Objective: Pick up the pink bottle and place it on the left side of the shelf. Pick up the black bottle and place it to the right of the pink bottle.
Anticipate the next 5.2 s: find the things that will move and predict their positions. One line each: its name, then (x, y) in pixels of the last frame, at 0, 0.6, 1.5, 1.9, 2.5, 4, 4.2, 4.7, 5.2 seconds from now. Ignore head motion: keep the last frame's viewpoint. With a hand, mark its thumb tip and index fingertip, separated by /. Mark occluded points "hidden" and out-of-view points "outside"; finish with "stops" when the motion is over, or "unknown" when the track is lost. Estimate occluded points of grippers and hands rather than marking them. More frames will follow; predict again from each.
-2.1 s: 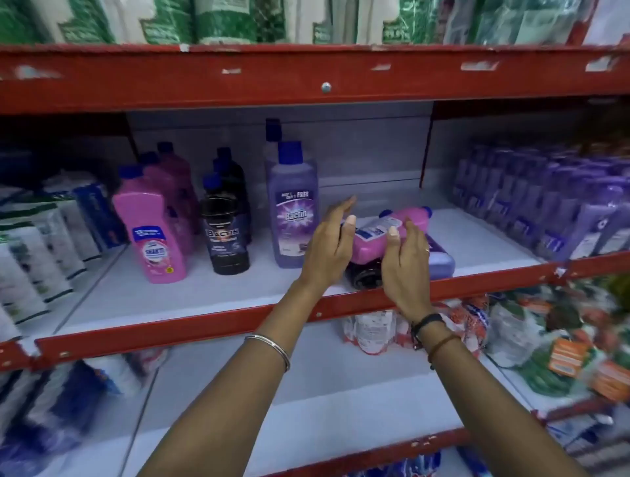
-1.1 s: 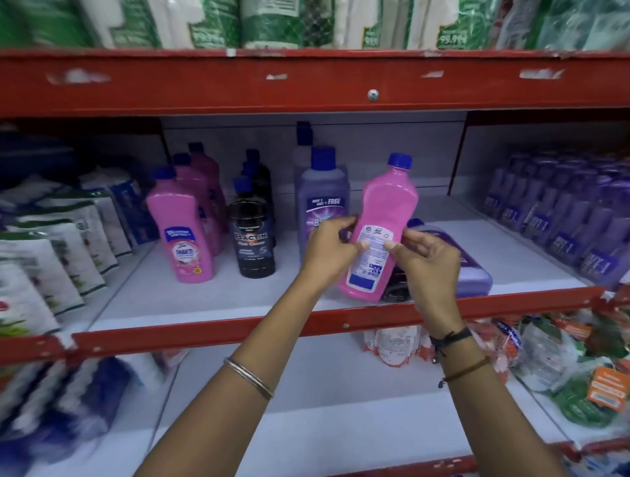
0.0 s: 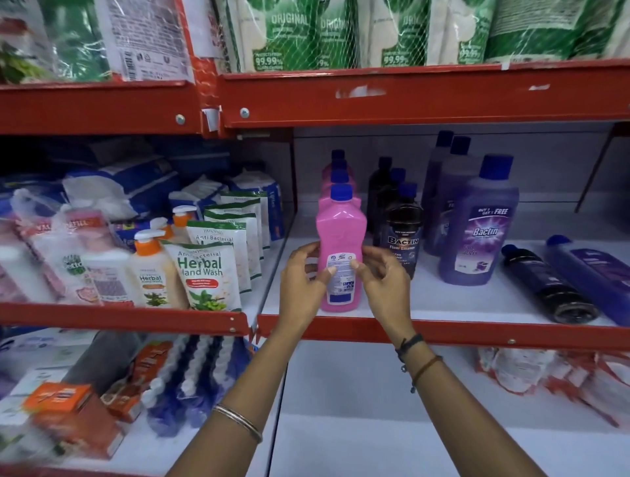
black Bactin bottle: (546, 285) (546, 285) (546, 285) (546, 285) (560, 270) (417, 260) (414, 259) stops
left hand: (334, 262)/(322, 243) (336, 269)/(327, 243) (405, 269)/(401, 243) (531, 277)/(516, 258) (558, 290)/(518, 251) (405, 278)/(403, 265) (416, 278)/(396, 248) (399, 283)/(394, 257) (544, 267)/(541, 253)
right hand: (353, 261)/(361, 247) (344, 275)/(354, 258) (429, 262)/(427, 247) (564, 268)/(558, 257) (579, 280)/(583, 273) (429, 270)/(428, 261) (425, 276)/(420, 259) (433, 271)/(426, 260) (574, 266)/(571, 255)

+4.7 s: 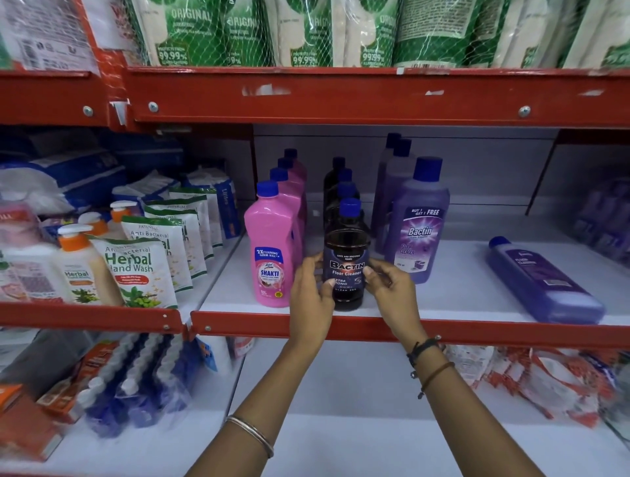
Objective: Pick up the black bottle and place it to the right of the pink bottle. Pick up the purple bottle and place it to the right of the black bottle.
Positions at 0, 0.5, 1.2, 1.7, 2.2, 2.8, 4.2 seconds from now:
purple Bactin bottle: (542, 281) (542, 281) (538, 280) (522, 236) (437, 248) (429, 248) (441, 251)
left hand: (331, 281)/(326, 255) (460, 266)/(459, 252) (551, 294)/(504, 267) (525, 265)/(501, 237) (429, 281)/(414, 248) (429, 283)/(411, 254) (438, 278)/(420, 243)
right hand: (365, 269)/(361, 259) (494, 265)/(494, 255) (563, 277)/(558, 281) (553, 265)/(564, 239) (457, 279)/(475, 253) (457, 265)/(446, 261) (504, 270)/(468, 261)

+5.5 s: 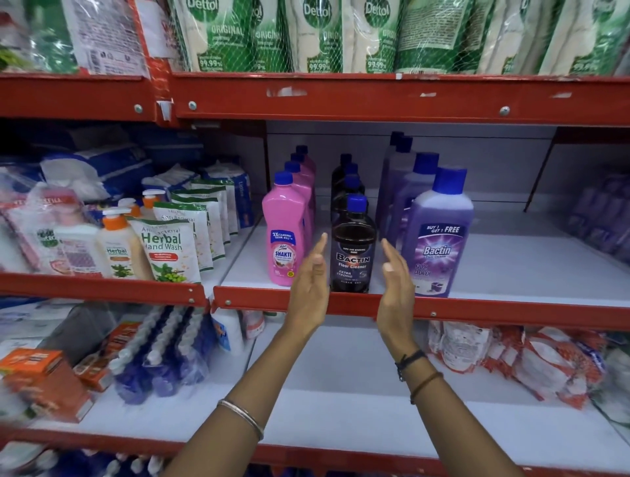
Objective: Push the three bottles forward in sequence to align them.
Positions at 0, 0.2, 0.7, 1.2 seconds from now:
left hand: (321, 253)/(326, 230) (260, 236)/(264, 219) (253, 239)/(262, 215) (263, 250)/(265, 226)
right hand: (386, 262)/(379, 238) (332, 268)/(325, 241) (302, 250)/(302, 234) (298, 255)/(293, 243)

